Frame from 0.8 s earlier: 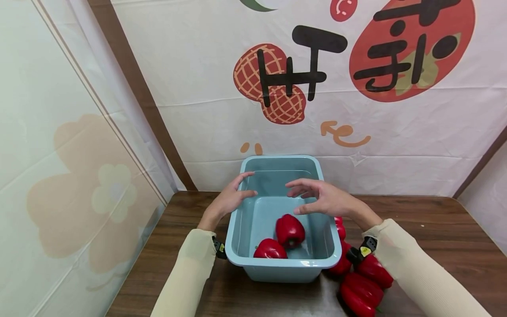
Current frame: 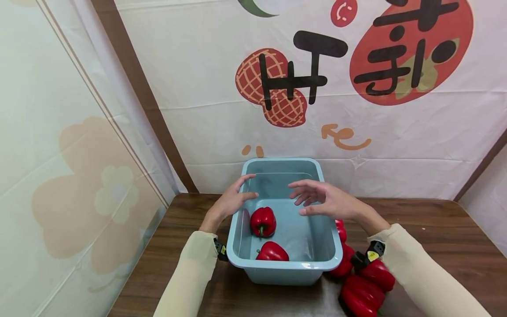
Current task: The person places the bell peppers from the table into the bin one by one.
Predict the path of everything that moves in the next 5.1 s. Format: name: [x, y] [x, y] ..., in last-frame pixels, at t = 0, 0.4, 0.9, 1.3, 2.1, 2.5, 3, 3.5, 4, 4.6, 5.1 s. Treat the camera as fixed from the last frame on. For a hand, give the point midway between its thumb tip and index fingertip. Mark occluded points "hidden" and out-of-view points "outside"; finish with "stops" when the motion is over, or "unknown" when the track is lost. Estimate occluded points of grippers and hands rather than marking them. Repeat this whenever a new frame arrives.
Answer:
red bell pepper: [341, 232] [341, 232] [341, 232] [341, 232] [341, 232] [341, 229] [341, 228] [343, 230] [356, 231] [364, 230] [364, 230]
right hand: [284, 200] [296, 196] [321, 193] [339, 193] [327, 218] [326, 219] [331, 218] [331, 220] [350, 219] [357, 218] [348, 219]

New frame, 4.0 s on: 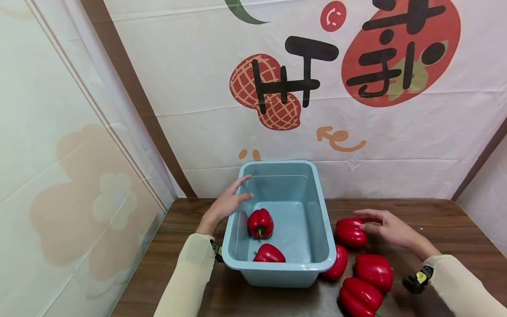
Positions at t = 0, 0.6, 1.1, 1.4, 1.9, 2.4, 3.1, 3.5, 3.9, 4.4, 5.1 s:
red bell pepper: [350, 232] [358, 231] [359, 231] [358, 231] [359, 232] [359, 232] [359, 232] [360, 231] [362, 229] [364, 226] [365, 222]

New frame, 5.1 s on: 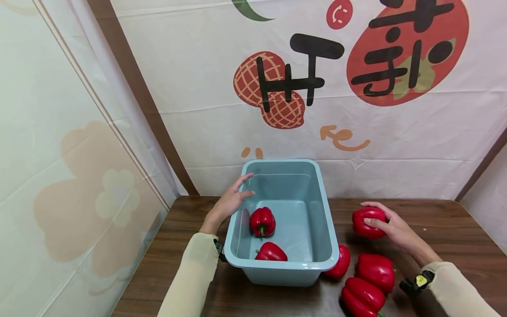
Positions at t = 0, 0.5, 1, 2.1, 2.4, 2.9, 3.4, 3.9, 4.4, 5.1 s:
red bell pepper: [369, 222] [369, 220] [370, 218] [369, 210] [367, 209] [364, 206] [361, 204] [360, 201] [355, 199] [352, 191]
right hand: [354, 212] [353, 210] [354, 208] [353, 200] [351, 199] [347, 197] [344, 195] [343, 191] [339, 190] [335, 181]

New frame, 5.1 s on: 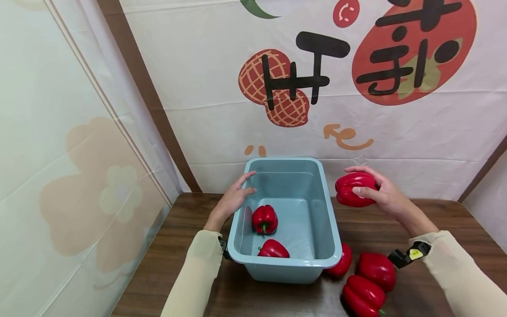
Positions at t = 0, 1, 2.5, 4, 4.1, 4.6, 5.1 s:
red bell pepper: [356, 189] [335, 184] [305, 189] [298, 200] [298, 200] [298, 202] [298, 204]
right hand: [339, 180] [318, 176] [287, 183] [279, 195] stops

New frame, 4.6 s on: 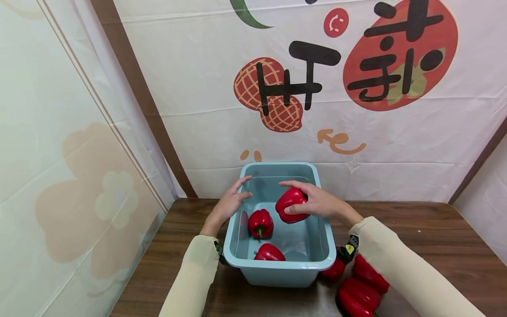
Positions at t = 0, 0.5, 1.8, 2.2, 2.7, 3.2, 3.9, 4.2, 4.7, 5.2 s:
right hand: [273, 198] [272, 198] [276, 193] [296, 184] [324, 190] [342, 210] [353, 237] [356, 244] [357, 252] [353, 257]

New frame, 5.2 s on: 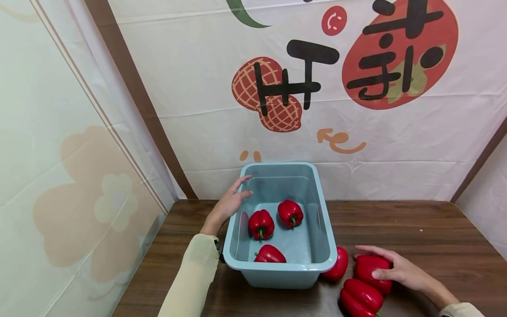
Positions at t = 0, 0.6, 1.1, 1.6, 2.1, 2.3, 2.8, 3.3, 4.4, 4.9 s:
red bell pepper: [373, 273] [374, 273] [374, 272] [375, 269] [376, 268] [377, 266] [376, 264] [377, 260] [373, 252] [375, 246]
right hand: [354, 257] [354, 261] [355, 260] [355, 255] [357, 254] [358, 252] [358, 249] [359, 247] [355, 239] [356, 233]

